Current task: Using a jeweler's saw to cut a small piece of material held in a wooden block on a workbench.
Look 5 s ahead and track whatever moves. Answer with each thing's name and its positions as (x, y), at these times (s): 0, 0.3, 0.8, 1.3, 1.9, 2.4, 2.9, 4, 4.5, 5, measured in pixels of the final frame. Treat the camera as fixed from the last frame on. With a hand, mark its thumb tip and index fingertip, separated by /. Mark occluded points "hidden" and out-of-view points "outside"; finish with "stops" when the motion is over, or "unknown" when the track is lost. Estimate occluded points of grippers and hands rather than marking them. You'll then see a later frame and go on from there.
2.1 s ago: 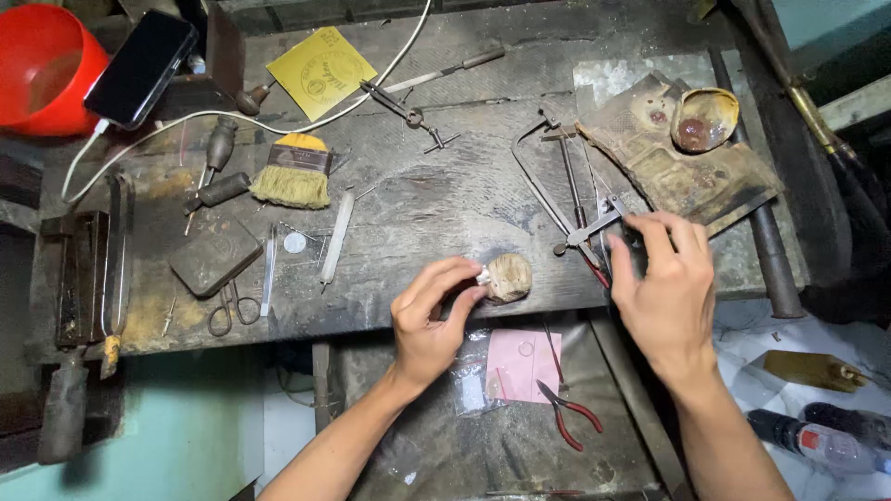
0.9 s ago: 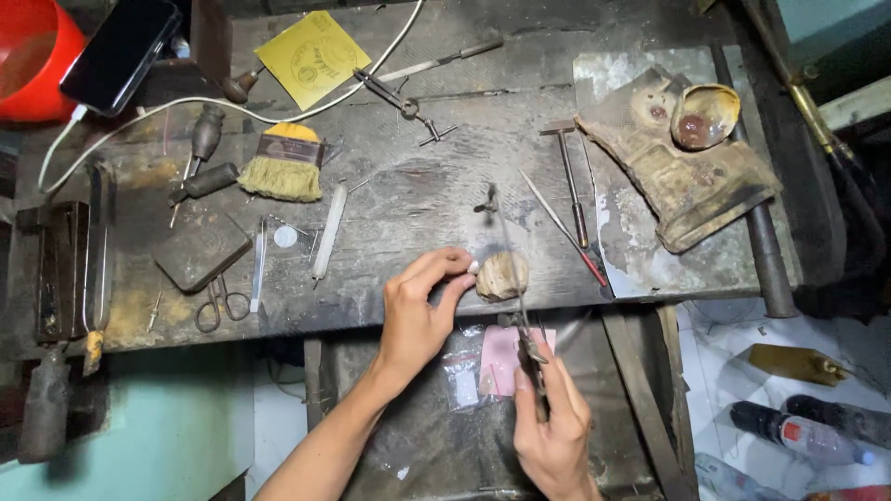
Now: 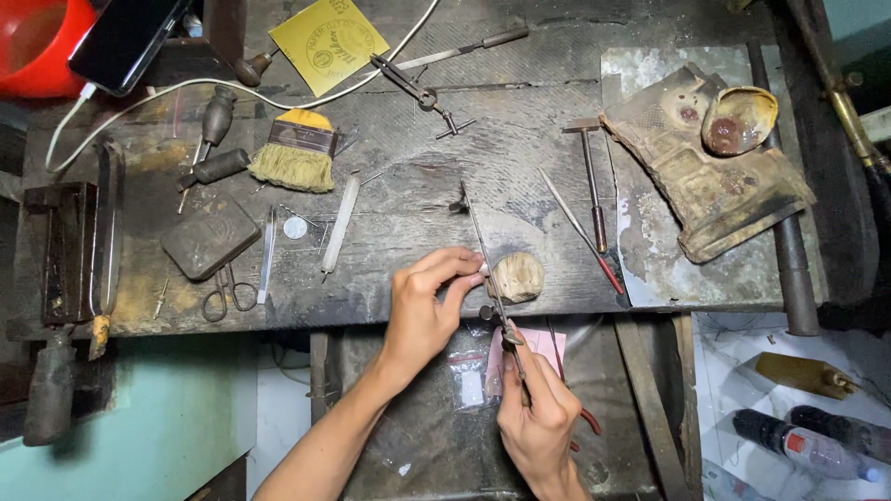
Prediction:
jeweler's saw: (497, 296) (498, 300) (504, 323) (502, 310) (502, 322) (506, 315) (507, 305) (527, 305) (524, 307) (515, 295)
right hand: (511, 363)/(515, 332) (513, 369)/(513, 342) (517, 397)/(521, 375) (510, 382)/(515, 354) (516, 395)/(519, 360) (512, 383)/(513, 356) (512, 375)/(517, 350) (511, 380)/(514, 352) (512, 382)/(518, 353) (505, 368)/(509, 338)

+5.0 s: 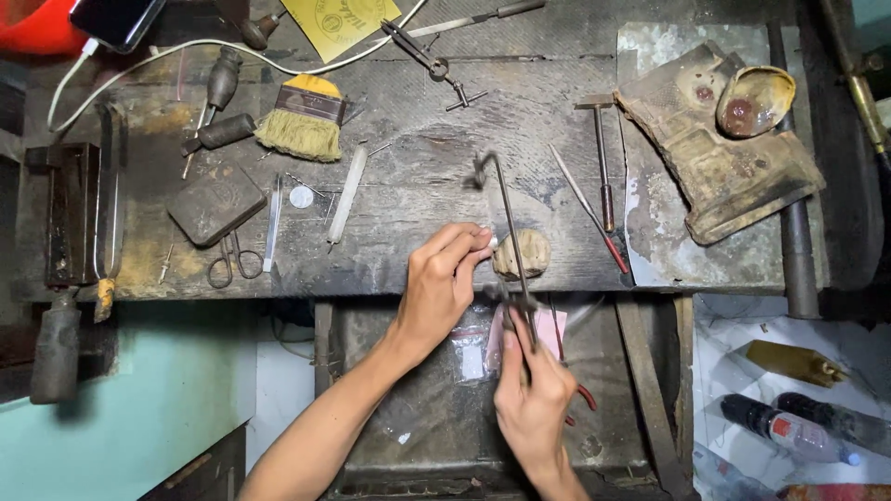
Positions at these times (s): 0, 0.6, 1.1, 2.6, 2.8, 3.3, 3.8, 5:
jeweler's saw: (521, 270) (533, 286) (519, 269) (541, 267) (533, 264) (515, 268) (514, 295) (517, 269)
right hand: (507, 341)/(513, 311) (522, 363)/(529, 337) (513, 342)/(517, 313) (527, 344)/(533, 316) (521, 339)/(529, 314) (515, 338)/(514, 313) (523, 373)/(525, 347) (517, 341)/(517, 317)

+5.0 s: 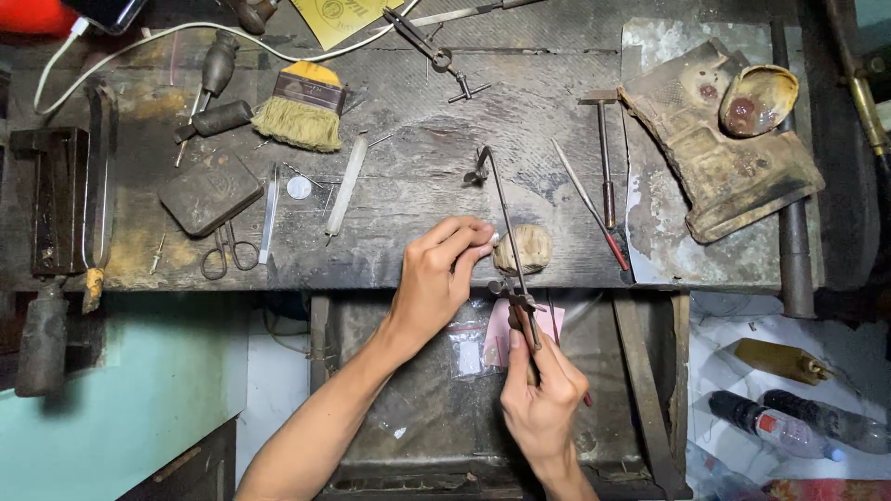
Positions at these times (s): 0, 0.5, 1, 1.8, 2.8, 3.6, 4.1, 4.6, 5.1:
jeweler's saw: (518, 266) (515, 264) (516, 281) (518, 277) (517, 268) (515, 264) (521, 290) (516, 267) (532, 281)
right hand: (517, 338)/(517, 314) (515, 336)/(513, 311) (515, 355)/(517, 333) (515, 351)/(512, 340) (516, 340)/(516, 320) (515, 333)/(514, 309) (518, 367)/(520, 345) (513, 336)/(508, 320) (528, 358)/(530, 333)

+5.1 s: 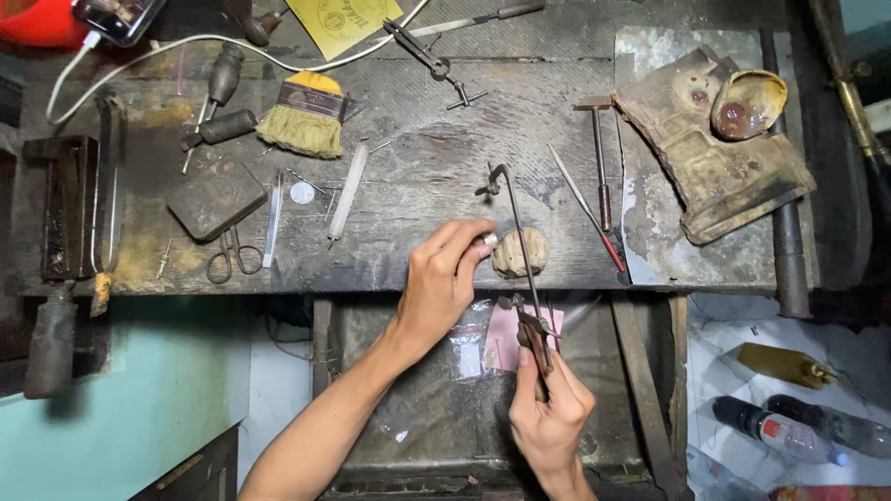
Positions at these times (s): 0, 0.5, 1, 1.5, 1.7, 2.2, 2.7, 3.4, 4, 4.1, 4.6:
jeweler's saw: (529, 280) (526, 274) (530, 277) (533, 275) (537, 276) (548, 275) (552, 274) (556, 278) (546, 278) stops
black smartphone: (120, 17) (120, 17) (120, 17) (120, 17) (120, 17) (120, 17) outside outside outside stops
left hand: (483, 242)/(493, 227) (483, 246)/(491, 235) (485, 246)/(490, 237) (479, 245)/(490, 221) (496, 239)/(499, 219) (181, 44)/(68, 9) (91, 30)/(78, 5) outside/(101, 17) (139, 47)/(75, 19) (285, 120)/(273, 110) (492, 253)/(491, 236)
right hand: (525, 355)/(527, 332) (523, 347)/(523, 326) (525, 350)/(528, 327) (529, 350)/(532, 329) (533, 351)/(534, 329) (543, 350)/(546, 326) (547, 351)/(546, 328) (547, 353)/(554, 328) (540, 352)/(546, 328) (540, 352)/(547, 327) (535, 350)/(540, 325)

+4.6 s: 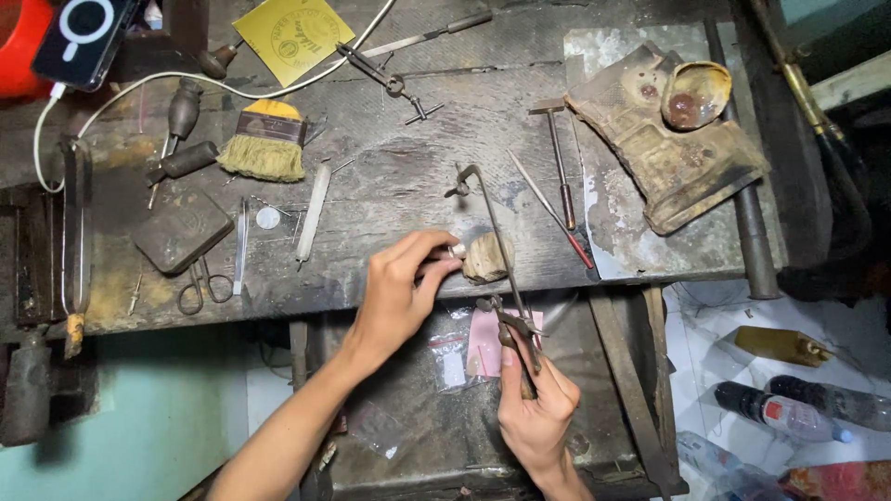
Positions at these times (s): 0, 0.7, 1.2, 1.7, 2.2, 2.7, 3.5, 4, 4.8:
jeweler's saw: (512, 281) (481, 275) (484, 275) (482, 273) (481, 268) (485, 293) (486, 292) (482, 287) (485, 283)
right hand: (510, 354)/(513, 329) (490, 343)/(490, 323) (490, 344)/(490, 324) (485, 340)/(484, 318) (483, 338)/(482, 314) (489, 367)/(488, 350) (488, 361)/(485, 352) (485, 356)/(481, 339) (488, 352)/(487, 330)

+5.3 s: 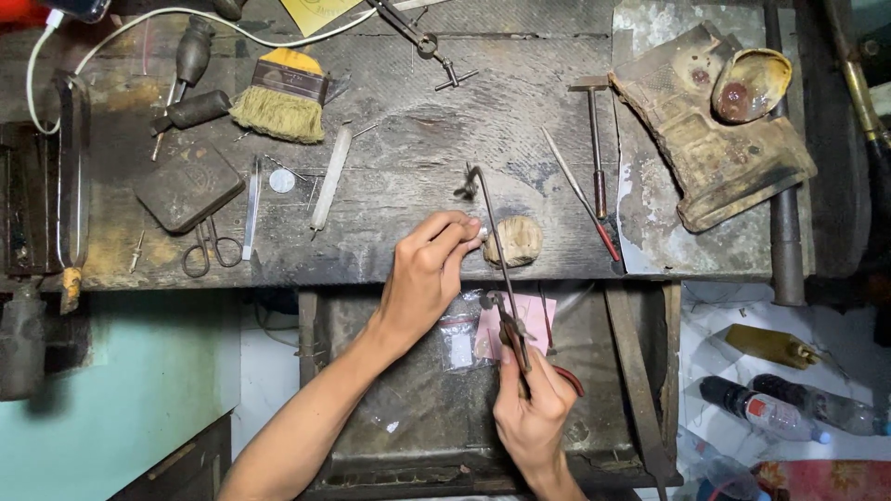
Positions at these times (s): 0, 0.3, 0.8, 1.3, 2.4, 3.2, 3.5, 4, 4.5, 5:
jeweler's saw: (507, 283) (505, 273) (509, 279) (500, 286) (519, 275) (512, 258) (511, 257) (514, 256) (512, 255) (511, 271)
right hand: (507, 352)/(507, 335) (501, 345)/(499, 325) (504, 347)/(504, 331) (499, 352)/(498, 333) (515, 351)/(513, 329) (514, 334)/(511, 310) (511, 331)/(507, 309) (508, 329)/(509, 303) (506, 328)/(507, 303) (509, 344)/(511, 321)

